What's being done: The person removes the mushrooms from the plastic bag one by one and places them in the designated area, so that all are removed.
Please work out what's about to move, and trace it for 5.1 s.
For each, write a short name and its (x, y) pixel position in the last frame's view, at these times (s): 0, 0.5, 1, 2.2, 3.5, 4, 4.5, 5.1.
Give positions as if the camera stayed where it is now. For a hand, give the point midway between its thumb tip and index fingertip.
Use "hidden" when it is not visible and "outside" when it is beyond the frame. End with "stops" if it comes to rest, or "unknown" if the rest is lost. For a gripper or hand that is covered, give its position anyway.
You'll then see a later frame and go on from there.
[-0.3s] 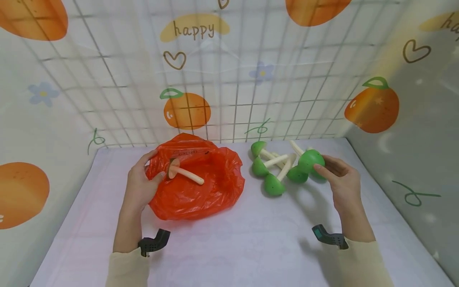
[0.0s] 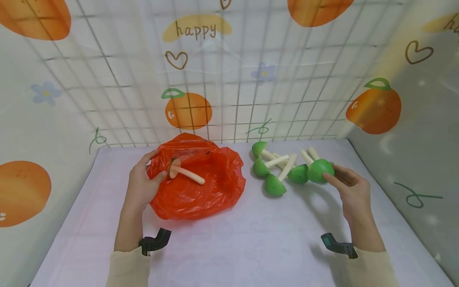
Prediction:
green-capped toy mushroom with white stem: (318, 168) (321, 176) (320, 180) (320, 184) stops
right hand: (336, 168) (340, 175) (338, 181) (340, 182) (336, 172) (311, 164) (282, 159) (252, 161)

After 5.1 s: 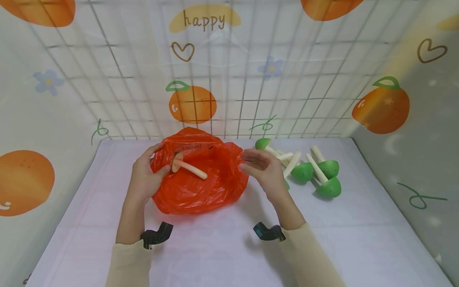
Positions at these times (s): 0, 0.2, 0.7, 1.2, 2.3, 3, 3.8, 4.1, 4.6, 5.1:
green-capped toy mushroom with curved white stem: (186, 166) (186, 166) (186, 166) (186, 166) (186, 165) (187, 164) (193, 162) (196, 164) (207, 163) (217, 157)
right hand: (256, 157) (248, 159) (229, 163) (216, 166) (216, 169) (216, 166) (224, 165) (230, 169) (244, 168) (258, 164)

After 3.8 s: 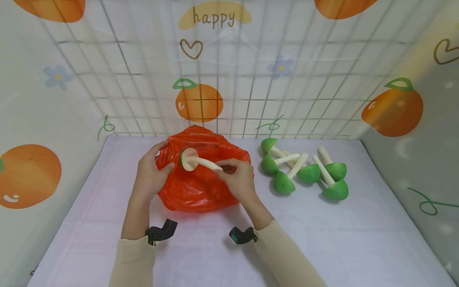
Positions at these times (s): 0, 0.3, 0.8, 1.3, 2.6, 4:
green-capped toy mushroom with curved white stem: (199, 161) (202, 163) (213, 163) (224, 157) (293, 132) (300, 145)
right hand: (230, 165) (236, 169) (250, 169) (265, 165) (327, 146) (327, 150)

